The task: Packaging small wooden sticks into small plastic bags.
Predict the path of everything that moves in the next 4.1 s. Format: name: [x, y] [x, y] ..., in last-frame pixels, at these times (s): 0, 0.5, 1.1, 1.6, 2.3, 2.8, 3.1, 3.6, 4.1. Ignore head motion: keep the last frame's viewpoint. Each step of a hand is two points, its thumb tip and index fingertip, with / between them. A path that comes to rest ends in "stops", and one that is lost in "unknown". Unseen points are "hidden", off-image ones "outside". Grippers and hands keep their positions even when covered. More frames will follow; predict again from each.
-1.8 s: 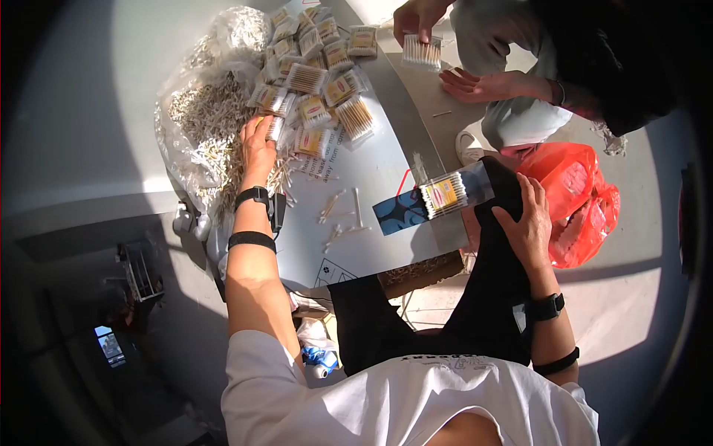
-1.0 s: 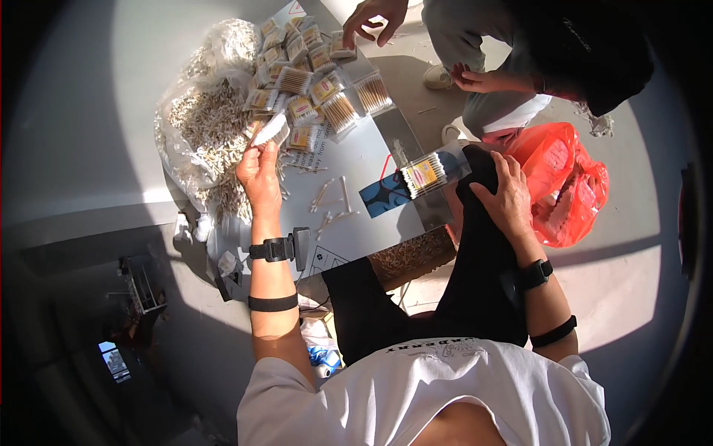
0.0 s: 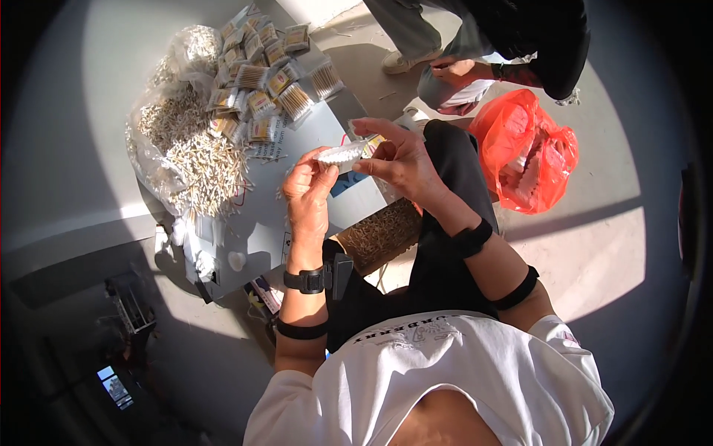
small clear bag of cotton swabs: [341, 155] [341, 169] [349, 188] [337, 191] [334, 226] [314, 210] [288, 227] [284, 221] [284, 217]
left hand: [333, 168]/[326, 148] [347, 181]/[333, 162] [355, 197]/[345, 179] [333, 186]/[333, 175] [331, 232]/[329, 220] [253, 266]/[284, 247] [288, 227]/[279, 211] [283, 225]/[277, 219] [281, 224]/[280, 222]
right hand: [354, 165]/[355, 132] [347, 180]/[346, 162] [359, 197]/[358, 191] [338, 198]/[340, 192] [342, 224]/[357, 218] [313, 193]/[321, 204] [280, 214]/[284, 216] [288, 219]/[287, 215] [290, 214]/[288, 214]

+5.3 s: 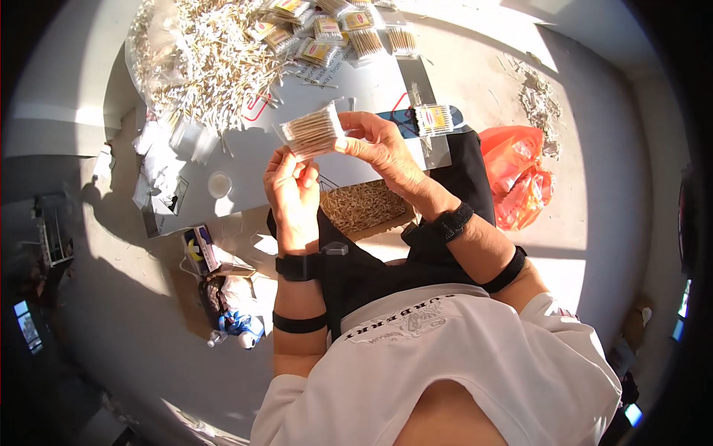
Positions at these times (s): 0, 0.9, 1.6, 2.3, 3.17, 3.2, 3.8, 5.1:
small clear bag of cotton swabs: [312, 132] [296, 172] [180, 171] [306, 168] [355, 148] [354, 148] [351, 128] [366, 158]
left hand: [289, 143]/[293, 153] [299, 160]/[313, 154] [195, 175]/[193, 177] [279, 156]/[279, 160] [339, 145]/[343, 142] [340, 145]/[343, 143] [335, 138]/[304, 109] [399, 152]/[371, 138]
right hand: [334, 144]/[335, 120] [307, 208]/[308, 167] [324, 170]/[322, 166] [322, 170]/[313, 127] [364, 145]/[364, 138] [364, 147]/[363, 139] [375, 117]/[376, 124] [370, 146]/[344, 134]

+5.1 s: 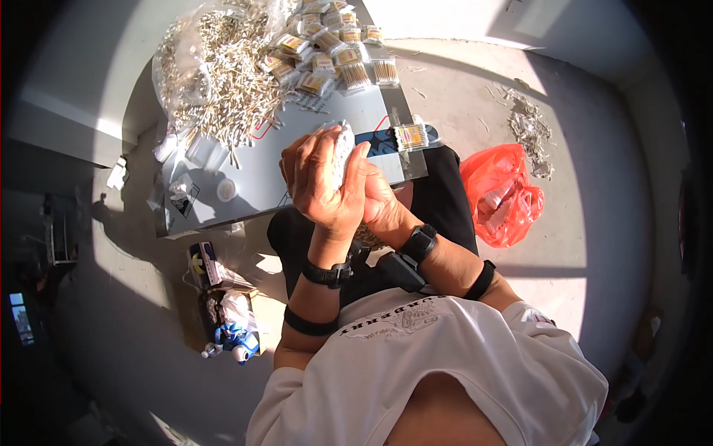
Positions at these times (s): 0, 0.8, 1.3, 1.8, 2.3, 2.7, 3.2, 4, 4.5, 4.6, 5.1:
small clear bag of cotton swabs: [342, 154] [338, 153] [343, 164] [341, 171] [340, 173] [343, 176] [368, 129] [416, 141] [413, 142] [412, 143] [372, 174]
left hand: [364, 145]/[339, 130] [336, 158]/[336, 135] [345, 169]/[340, 162] [342, 168]/[339, 164] [340, 172]/[335, 169] [329, 174]/[332, 169] [374, 146]/[344, 116] [422, 154]/[426, 134] [412, 152]/[420, 136] [409, 154]/[416, 140] [365, 171]/[363, 167]
right hand: [348, 149]/[329, 140] [351, 150]/[354, 146] [349, 171]/[346, 159] [347, 174]/[348, 169] [345, 174]/[350, 169] [345, 172]/[352, 169] [376, 137]/[374, 142] [419, 152]/[423, 132] [416, 150]/[421, 134] [410, 152]/[415, 136] [384, 169]/[382, 167]

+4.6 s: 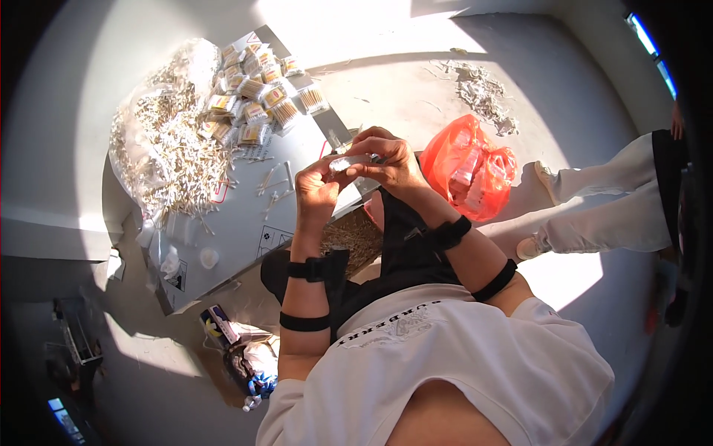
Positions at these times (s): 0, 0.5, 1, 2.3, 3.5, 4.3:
small clear bag of cotton swabs: [349, 163] [331, 202] [307, 207] [302, 206] [298, 178] [317, 187]
left hand: [352, 173]/[353, 158] [322, 202]/[320, 197] [306, 206]/[300, 196] [297, 210]/[296, 210] [287, 188]/[281, 173] [304, 198]/[300, 183]
right hand: [348, 173]/[349, 155] [339, 193]/[338, 191] [316, 210]/[314, 199] [309, 204]/[311, 201] [306, 179]/[305, 167] [306, 188]/[307, 173]

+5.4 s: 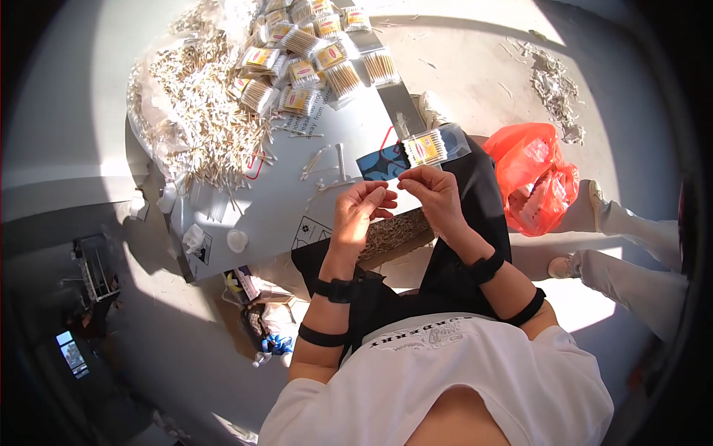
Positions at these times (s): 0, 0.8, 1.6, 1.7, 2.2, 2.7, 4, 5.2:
single wooden cotton swab: [393, 184] [447, 168] [436, 140] [436, 139] hidden hidden hidden hidden
left hand: [380, 185]/[386, 183] [405, 210]/[397, 187] unknown
right hand: [402, 179]/[399, 177] [450, 172]/[448, 174] [441, 131]/[437, 141] [438, 129]/[436, 139] [424, 124]/[425, 131] [431, 138]/[433, 141] [351, 182]/[351, 176] [359, 190]/[370, 186]

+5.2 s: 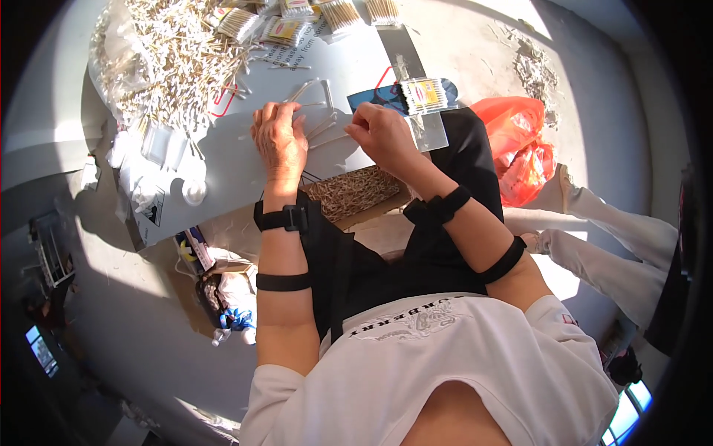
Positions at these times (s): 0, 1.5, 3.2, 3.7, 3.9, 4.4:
left hand: [303, 121]/[298, 111] [287, 120]/[278, 108] [327, 130]/[305, 96] [323, 127]/[307, 98] [323, 131]/[303, 101] [337, 134]/[307, 97]
right hand: [346, 134]/[359, 130] [345, 110]/[347, 102] [327, 99]/[331, 98] [321, 108]/[327, 104] [319, 106]/[322, 102] [362, 118]/[370, 99]

